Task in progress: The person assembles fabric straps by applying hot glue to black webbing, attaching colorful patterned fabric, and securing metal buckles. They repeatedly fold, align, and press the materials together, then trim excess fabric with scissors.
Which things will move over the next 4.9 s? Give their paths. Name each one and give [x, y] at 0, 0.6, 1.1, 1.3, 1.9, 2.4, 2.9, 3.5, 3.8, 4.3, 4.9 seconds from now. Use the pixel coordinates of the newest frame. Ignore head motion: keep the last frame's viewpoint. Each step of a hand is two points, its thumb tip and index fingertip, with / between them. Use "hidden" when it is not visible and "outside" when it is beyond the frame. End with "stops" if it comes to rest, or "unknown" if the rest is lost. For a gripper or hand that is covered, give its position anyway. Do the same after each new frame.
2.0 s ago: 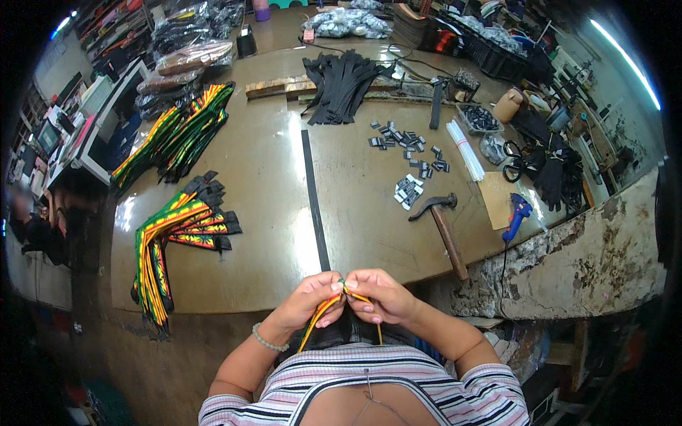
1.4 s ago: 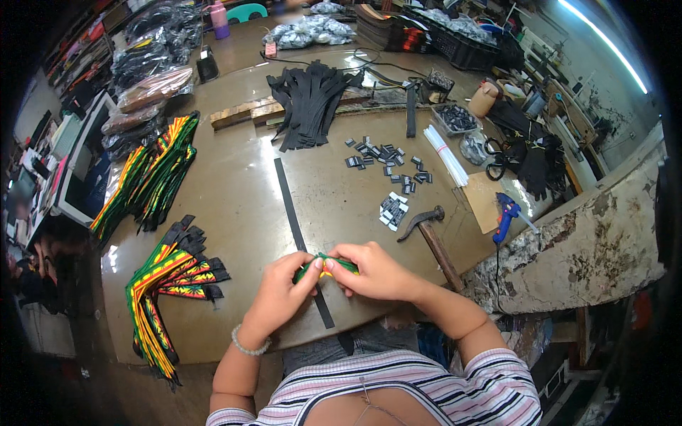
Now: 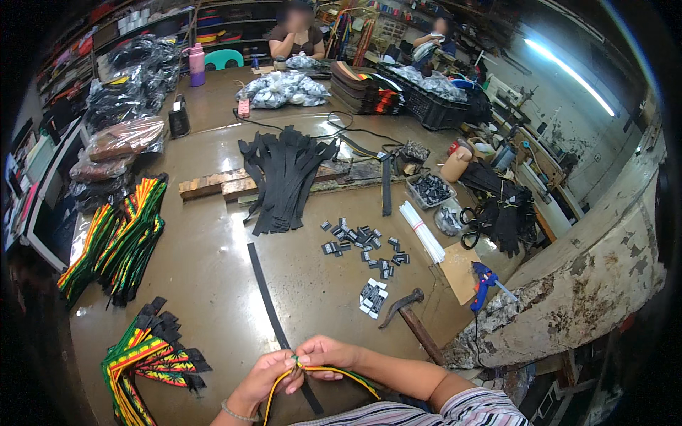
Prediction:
green, yellow and red patterned V-shaped strap: [296, 364] [253, 330] [296, 354] [295, 344] [293, 239] [275, 258] stops
blue hot glue gun: [484, 281] [484, 281] [484, 281] [484, 281] [484, 281] [484, 281] [484, 281] [489, 254] [457, 259] [325, 342] [311, 327]
left hand: [290, 357]/[289, 371] [246, 326]/[260, 335] [296, 352]/[297, 359] [290, 346]/[292, 343] [292, 398]/[289, 388] [318, 413]/[316, 404] [318, 414]/[315, 408] [322, 419]/[317, 414] stops
right hand: [298, 356]/[305, 368] [295, 340]/[288, 356] [303, 351]/[299, 349] [306, 340]/[300, 336] [303, 242]/[301, 231] [277, 338]/[269, 318] [472, 294]/[471, 294] [480, 257]/[493, 259] [452, 272]/[459, 262] [329, 351]/[330, 325] [319, 334]/[319, 308]

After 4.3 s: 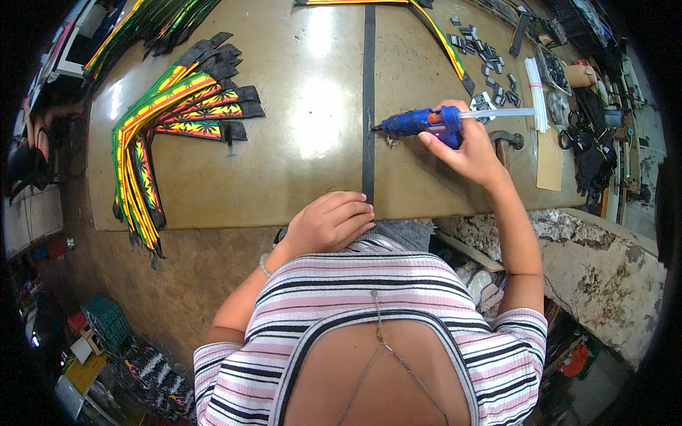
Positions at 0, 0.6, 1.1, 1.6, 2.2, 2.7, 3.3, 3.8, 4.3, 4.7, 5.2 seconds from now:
green, yellow and red patterned V-shaped strap: [412, 3] [412, 3] [412, 3] [420, 1] outside [385, 91] [375, 122] [375, 120] [376, 113] [379, 122] [375, 126]
blue hot glue gun: [428, 122] [426, 94] [574, 146] [562, 181] stops
left hand: [369, 224]/[370, 214] [370, 224]/[370, 215] [367, 223]/[368, 214] [367, 229]/[372, 214] outside [372, 88]/[362, 73] [364, 119]/[358, 106] [360, 119]/[356, 101] [355, 231]/[363, 218] [356, 212]/[365, 198] [359, 126]/[354, 112]
right hand: [423, 139]/[434, 111] [422, 113]/[433, 84] [563, 143]/[565, 147] [434, 17]/[439, 21] outside [383, 83]/[381, 75] [379, 118]/[379, 106] [378, 115]/[377, 99] [380, 111]/[378, 95] [384, 120]/[382, 104] [380, 122]/[381, 110]

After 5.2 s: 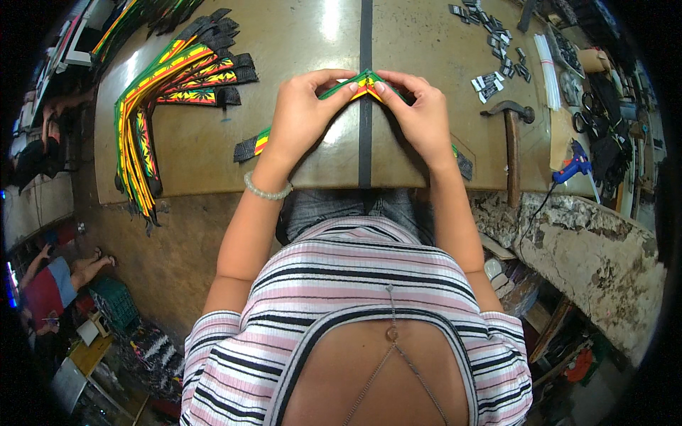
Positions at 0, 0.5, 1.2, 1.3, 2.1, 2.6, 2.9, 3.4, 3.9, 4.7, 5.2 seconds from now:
claw hammer with wooden handle: [511, 144] [511, 144] [511, 144] [511, 144] [511, 144] [511, 144] [511, 144] [507, 126] [389, 110] [482, 127] [526, 158]
left hand: [355, 88]/[351, 77] [355, 89]/[353, 72] [360, 95]/[359, 81] [360, 94]/[359, 81] [361, 97]/[360, 83] [358, 99]/[360, 83] [362, 97]/[358, 81] [370, 96]/[359, 82] [365, 97]/[359, 83] stops
right hand: [378, 85]/[379, 75] [378, 89]/[380, 77] [378, 95]/[372, 80] [377, 98]/[371, 80] [389, 118]/[372, 87] [394, 119]/[382, 88] [516, 128]/[533, 123] [503, 119]/[498, 118] [396, 102]/[404, 91] [477, 125]/[480, 115] [571, 180]/[570, 190]

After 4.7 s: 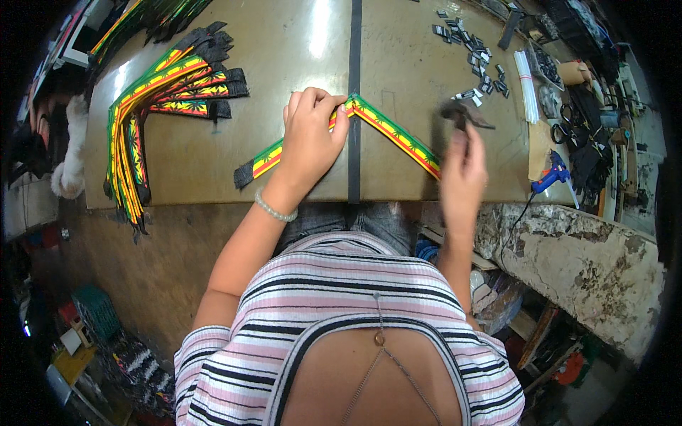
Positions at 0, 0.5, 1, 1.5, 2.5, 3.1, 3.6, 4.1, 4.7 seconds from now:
blue hot glue gun: [555, 173] [555, 173] [476, 105] [412, 86] [408, 121] [555, 170] stops
claw hammer with wooden handle: [459, 141] [494, 172] stops
small black and white label: hidden hidden hidden hidden hidden hidden hidden [466, 37] [389, 128]
left hand: [345, 113]/[343, 101] [348, 112]/[343, 103] [339, 115]/[339, 100] [334, 127]/[335, 112] [334, 126]/[336, 111] [331, 129]/[332, 113] [330, 130]/[333, 114] [330, 136]/[333, 120] [380, 134]/[379, 120]
right hand: [455, 139]/[458, 131] [549, 190]/[550, 199] [483, 123]/[493, 99] [402, 101]/[419, 82] [401, 137]/[419, 109] [557, 170]/[553, 181] [446, 35]/[451, 37] [467, 38]/[465, 38] [399, 136]/[390, 106]

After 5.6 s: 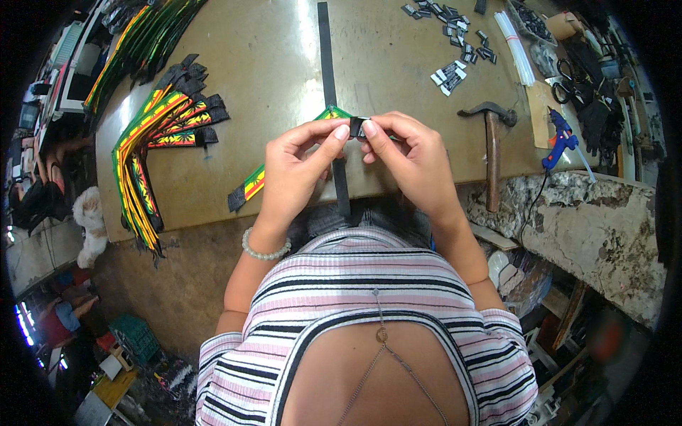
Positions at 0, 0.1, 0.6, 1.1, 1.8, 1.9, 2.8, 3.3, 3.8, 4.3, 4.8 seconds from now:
black webbing strip: [329, 98] [329, 98] [329, 98] [329, 98] [329, 98] [329, 98] [329, 98] [329, 98] [329, 98] [329, 98] [335, 139]
small black and white label: [357, 128] [357, 131] [356, 137] [356, 140] [341, 127] [339, 123] [334, 118] [337, 116] [337, 117] stops
left hand: [341, 133]/[346, 125] [344, 137]/[345, 127] [348, 145]/[345, 132] [348, 145]/[346, 136] [335, 135]/[327, 136] [331, 127]/[323, 126] [324, 120]/[320, 114] [332, 121]/[319, 115] [331, 120]/[319, 112] [328, 206]/[344, 160] [330, 153]/[325, 134]
right hand: [366, 129]/[358, 125] [366, 132]/[358, 128] [363, 138]/[356, 135] [363, 142]/[355, 136] [346, 132]/[352, 133] [345, 122]/[352, 124] [344, 116]/[355, 120] [344, 116]/[355, 112] [341, 122]/[349, 112] [341, 124]/[348, 114] [341, 128]/[349, 115]

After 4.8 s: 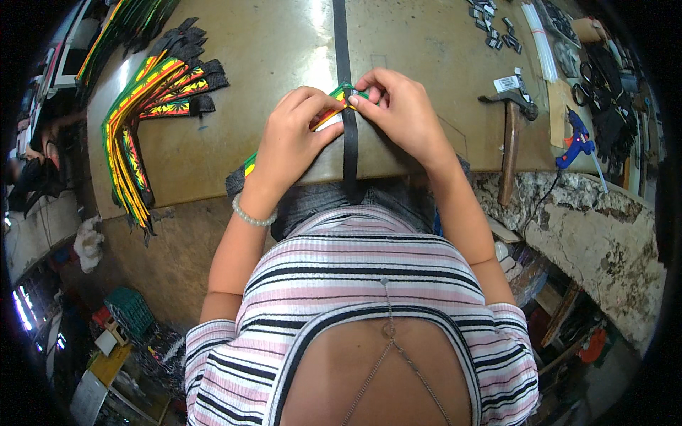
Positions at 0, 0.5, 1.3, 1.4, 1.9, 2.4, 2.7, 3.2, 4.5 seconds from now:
black webbing strip: [348, 113] [350, 96] [347, 87] [348, 87] [344, 62] stops
claw hammer with wooden handle: [510, 137] [510, 137] [510, 137] [510, 137] [510, 137] [510, 137] [510, 137] [510, 137] [418, 146]
left hand: [339, 128]/[335, 106] [344, 108]/[334, 91] [347, 109]/[333, 90] [349, 108]/[339, 85] [350, 105]/[349, 81] [348, 107]/[350, 80] [347, 107]/[351, 81] [347, 107]/[349, 80] [324, 119]/[321, 110]
right hand: [353, 100]/[363, 87] [358, 103]/[363, 91] [346, 75]/[348, 66] [347, 72]/[355, 67] [388, 115]/[361, 97] [389, 122]/[363, 102] [390, 122]/[362, 103] [394, 121]/[362, 101] [402, 157]/[415, 139]

